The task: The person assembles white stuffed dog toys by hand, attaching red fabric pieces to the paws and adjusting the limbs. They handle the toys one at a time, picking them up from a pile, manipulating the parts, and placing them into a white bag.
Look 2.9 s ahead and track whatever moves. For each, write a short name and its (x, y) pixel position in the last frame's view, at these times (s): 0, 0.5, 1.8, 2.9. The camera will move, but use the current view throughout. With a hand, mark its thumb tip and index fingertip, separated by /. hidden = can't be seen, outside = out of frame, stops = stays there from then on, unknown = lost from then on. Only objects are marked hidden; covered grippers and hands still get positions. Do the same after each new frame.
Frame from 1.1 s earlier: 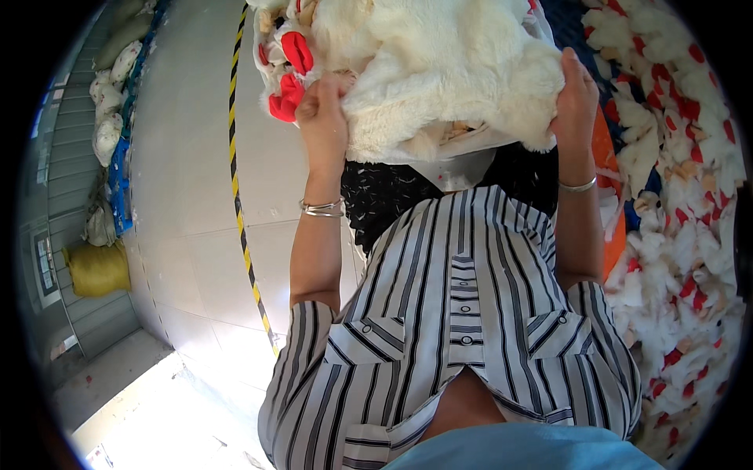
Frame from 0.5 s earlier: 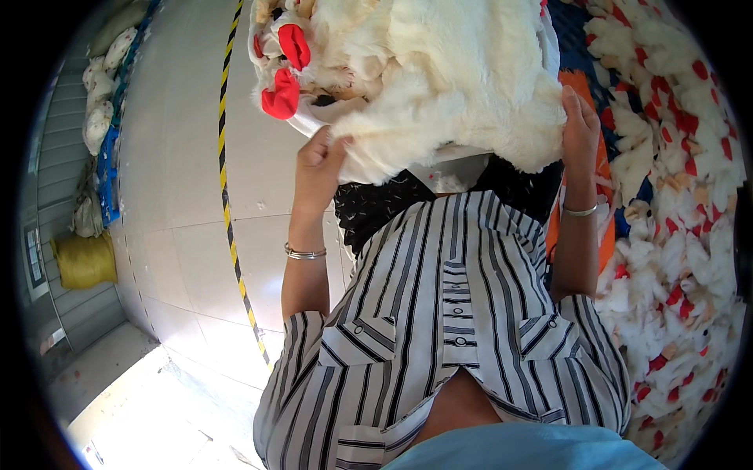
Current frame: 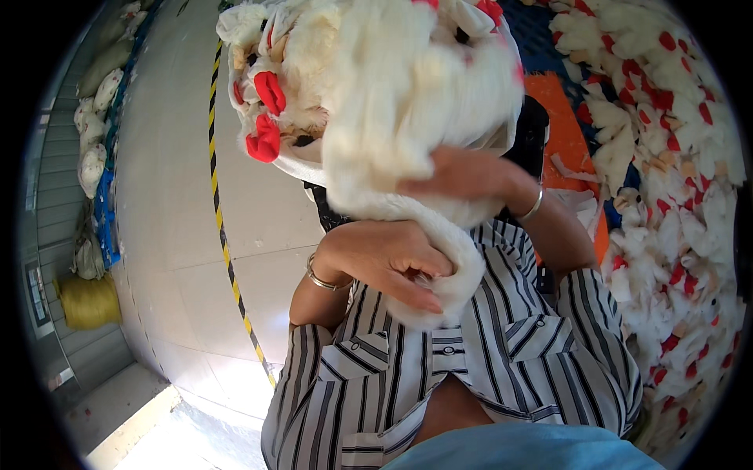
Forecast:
white plush dog toy skin: (309, 61) (309, 61) (383, 116) (433, 180)
left hand: (425, 299)/(425, 284) (403, 209)/(419, 202) (361, 129)/(374, 118) (387, 90)/(384, 81)

